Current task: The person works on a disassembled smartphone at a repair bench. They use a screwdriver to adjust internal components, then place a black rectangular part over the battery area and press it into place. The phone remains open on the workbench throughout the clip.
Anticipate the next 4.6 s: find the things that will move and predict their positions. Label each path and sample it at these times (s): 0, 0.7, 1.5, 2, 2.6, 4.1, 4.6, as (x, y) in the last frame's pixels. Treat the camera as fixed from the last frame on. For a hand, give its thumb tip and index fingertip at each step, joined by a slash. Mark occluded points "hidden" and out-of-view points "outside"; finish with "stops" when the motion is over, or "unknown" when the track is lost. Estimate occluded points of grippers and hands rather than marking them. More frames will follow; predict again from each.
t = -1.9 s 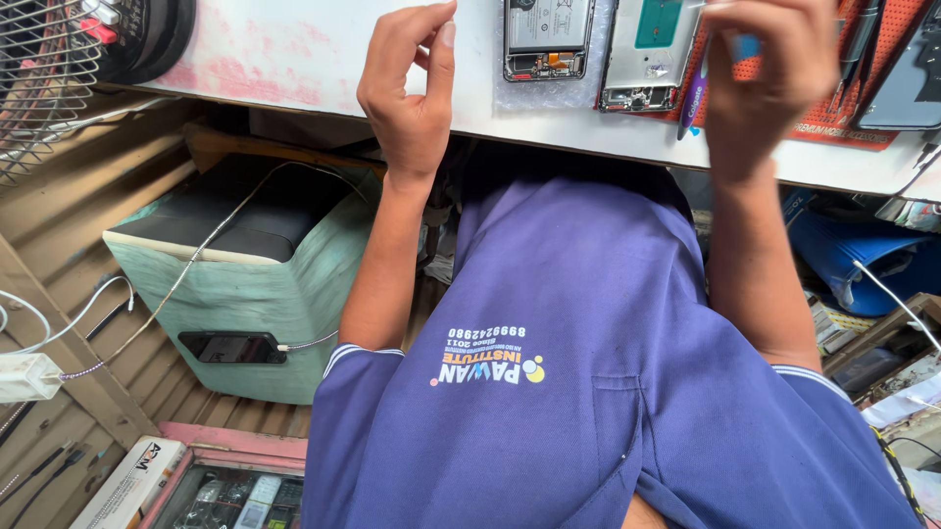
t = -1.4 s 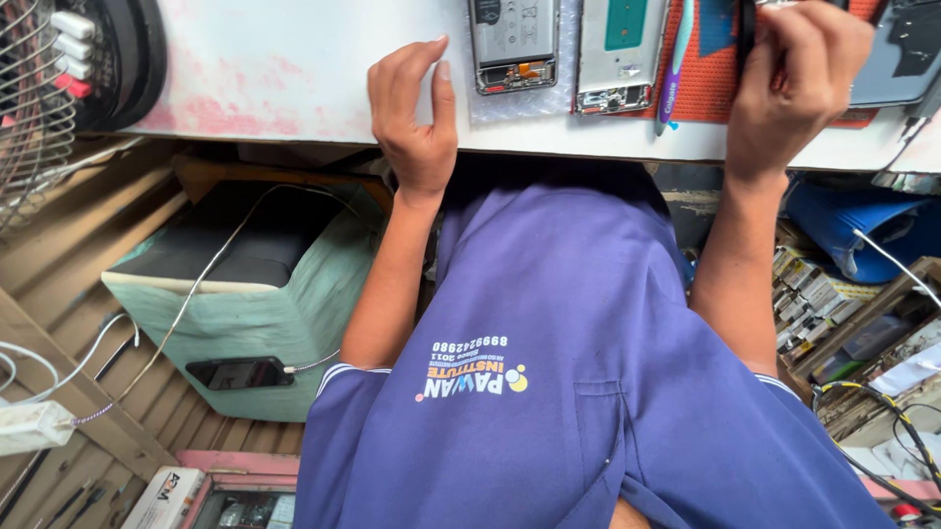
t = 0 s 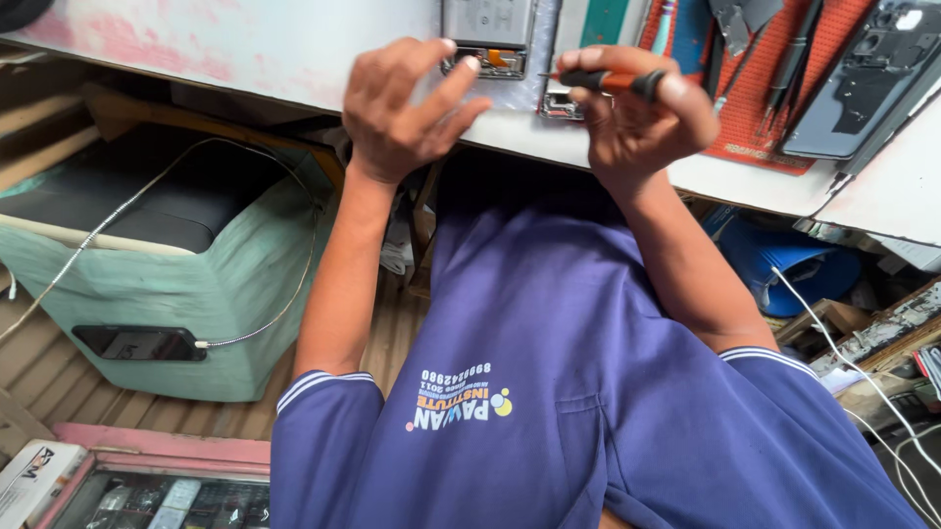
orange and black screwdriver: (610, 81) (540, 103) (517, 99) (506, 102) (502, 97) (491, 103) (495, 96)
left hand: (478, 92)/(467, 64) (442, 83)/(460, 64) (446, 72)/(446, 69) (433, 72)/(441, 64) (433, 74)/(441, 64) (432, 80)/(436, 65) (433, 90)/(435, 74)
right hand: (580, 91)/(671, 86) (508, 100)/(573, 120) (496, 102)/(550, 121) (490, 94)/(522, 122) (481, 98)/(525, 120) (482, 97)/(507, 131) (489, 103)/(528, 109)

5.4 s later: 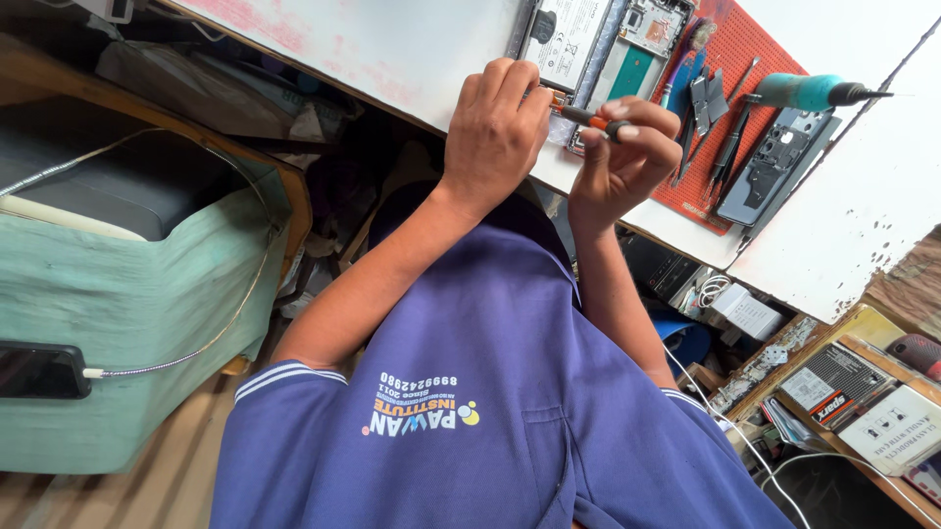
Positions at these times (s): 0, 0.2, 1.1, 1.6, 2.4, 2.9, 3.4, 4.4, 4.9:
orange and black screwdriver: (588, 119) (589, 114) (666, 122) (713, 164) (743, 235) (736, 212) (719, 213) stops
left hand: (545, 106)/(539, 104) (544, 106)/(537, 108) (543, 104)/(539, 104) (574, 114)/(576, 103) (606, 110)/(616, 98) (430, 13)/outside (440, 15)/outside (450, 1)/outside (449, 10)/outside
right hand: (590, 133)/(628, 131) (598, 125)/(629, 124) (691, 126)/(733, 131) (731, 172)/(770, 179) (756, 238)/(781, 251) (715, 185)/(762, 181) (716, 180)/(733, 178) (727, 178)/(741, 172) (729, 175)/(742, 169)

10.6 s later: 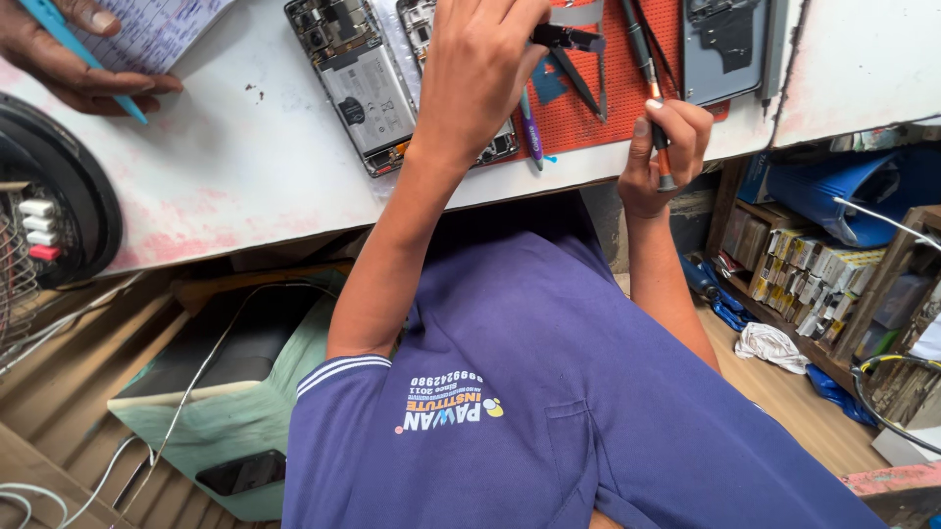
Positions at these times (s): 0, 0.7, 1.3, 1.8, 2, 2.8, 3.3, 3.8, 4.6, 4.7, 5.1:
black phone part with rectangular flap: (568, 31) (393, 144) (393, 140) (394, 141) (395, 139) (385, 135) stops
left hand: (543, 47)/(538, 13) (388, 178)/(364, 160) (391, 174)/(368, 154) (391, 173)/(368, 150) (390, 170)/(367, 149) (381, 159)/(367, 152) stops

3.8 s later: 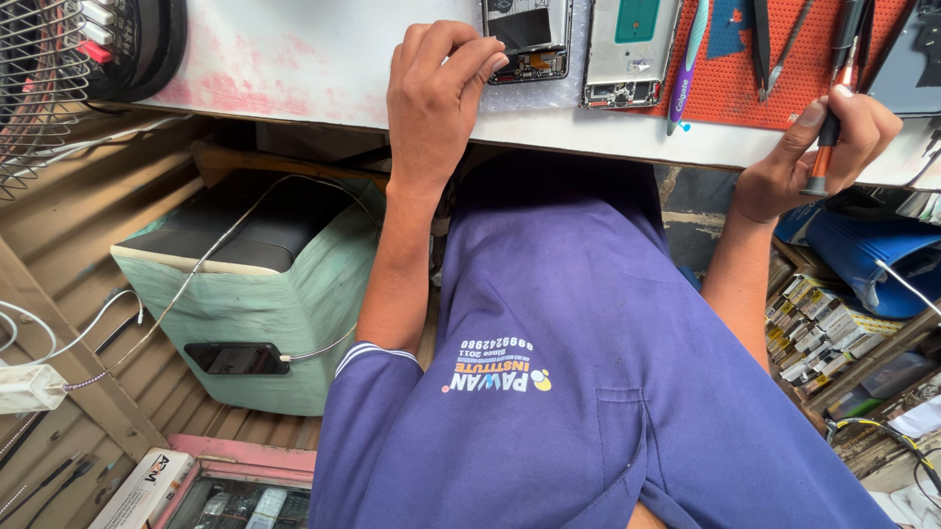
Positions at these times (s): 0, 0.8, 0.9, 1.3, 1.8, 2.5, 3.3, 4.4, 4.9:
left hand: (508, 57)/(499, 48) (507, 59)/(495, 48) (507, 59)/(495, 48) (505, 60)/(493, 49) (507, 79)/(496, 61) (510, 81)/(496, 54) (508, 75)/(498, 58) (538, 105)/(526, 65) (570, 127)/(542, 66)

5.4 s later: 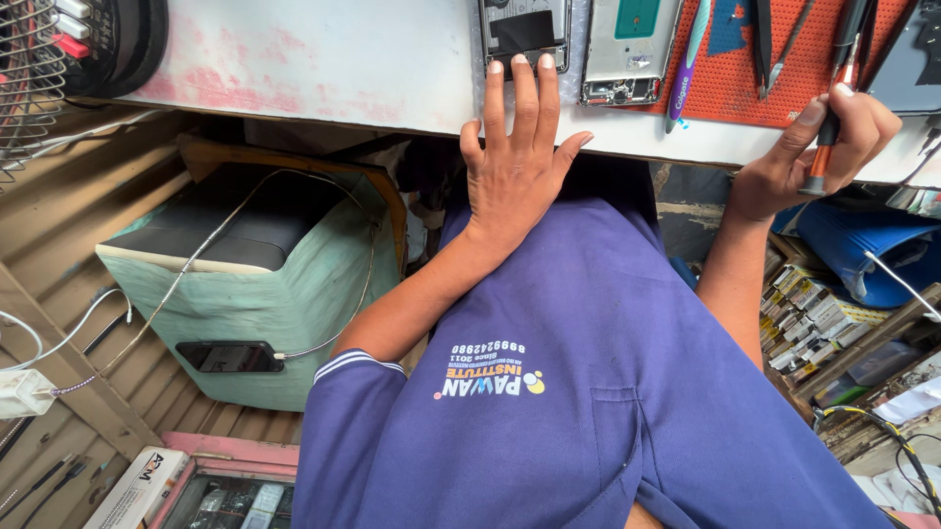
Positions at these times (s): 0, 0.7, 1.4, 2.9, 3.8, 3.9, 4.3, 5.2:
black phone part with rectangular flap: (523, 38) (523, 36) (522, 36) (527, 40) (533, 39) (534, 38) (530, 40) (441, 15)
left hand: (586, 128)/(544, 64) (606, 121)/(565, 51) (549, 96)/(546, 45) (520, 54)/(507, 19) (520, 41)/(504, 32) (519, 42)/(504, 25) (520, 43)/(504, 28) (434, 6)/outside

